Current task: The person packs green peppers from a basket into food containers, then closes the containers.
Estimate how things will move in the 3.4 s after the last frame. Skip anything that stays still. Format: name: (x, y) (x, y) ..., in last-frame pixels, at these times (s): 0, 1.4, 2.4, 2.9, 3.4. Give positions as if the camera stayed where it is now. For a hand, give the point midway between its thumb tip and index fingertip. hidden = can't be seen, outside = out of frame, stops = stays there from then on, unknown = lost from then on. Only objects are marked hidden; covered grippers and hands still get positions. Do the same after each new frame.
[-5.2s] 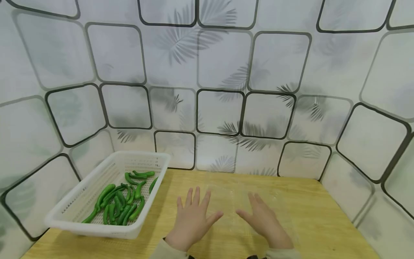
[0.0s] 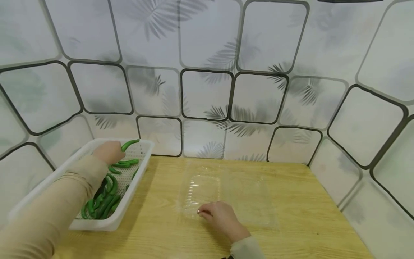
curved green pepper: (127, 145) (206, 168) (206, 174) stops
left hand: (123, 155) (198, 171) (200, 175) stops

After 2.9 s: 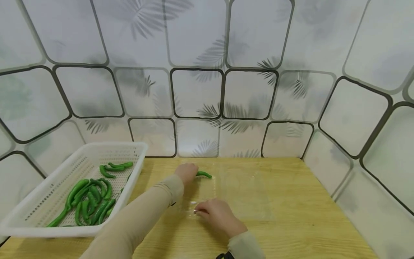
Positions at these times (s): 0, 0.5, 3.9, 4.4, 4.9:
slender green pepper: (105, 173) (105, 173) hidden hidden (97, 160)

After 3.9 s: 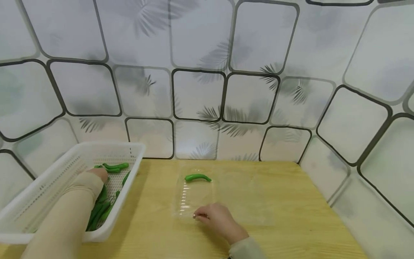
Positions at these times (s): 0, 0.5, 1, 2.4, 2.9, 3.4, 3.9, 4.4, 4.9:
slender green pepper: hidden hidden (93, 162) (160, 140) (186, 155) (199, 170) (199, 176) stops

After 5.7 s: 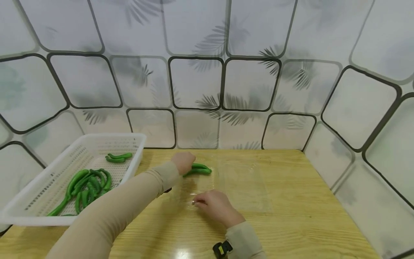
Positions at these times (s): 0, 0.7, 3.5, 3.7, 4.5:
thick green pepper: (121, 156) hidden hidden (122, 150) (126, 133)
left hand: (190, 165) (157, 147) unknown

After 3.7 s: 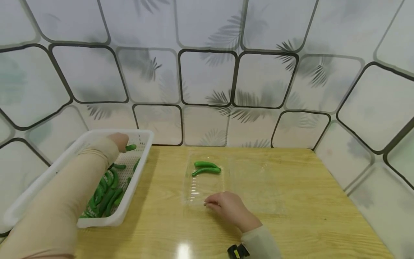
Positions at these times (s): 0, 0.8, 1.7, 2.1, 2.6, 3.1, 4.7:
thick green pepper: (128, 148) (134, 131) (172, 140) (185, 149) (201, 160) (212, 169) (205, 175)
left hand: (125, 149) (132, 133) (170, 140) (183, 150) (199, 162) (209, 169) unknown

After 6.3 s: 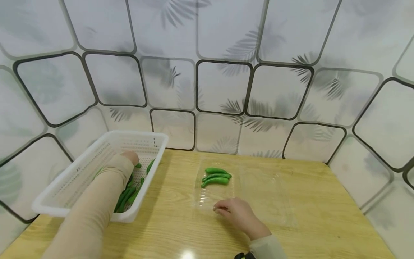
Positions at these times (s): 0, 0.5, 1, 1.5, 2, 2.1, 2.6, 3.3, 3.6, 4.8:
thin dark green pepper: (136, 165) (136, 163) (136, 137) (168, 130) (195, 146) (201, 151) (217, 170) (221, 184) (221, 184) (217, 185)
left hand: (136, 162) (137, 161) (131, 140) (163, 135) (188, 148) (193, 153) (210, 171) (214, 182) (215, 183) (203, 159)

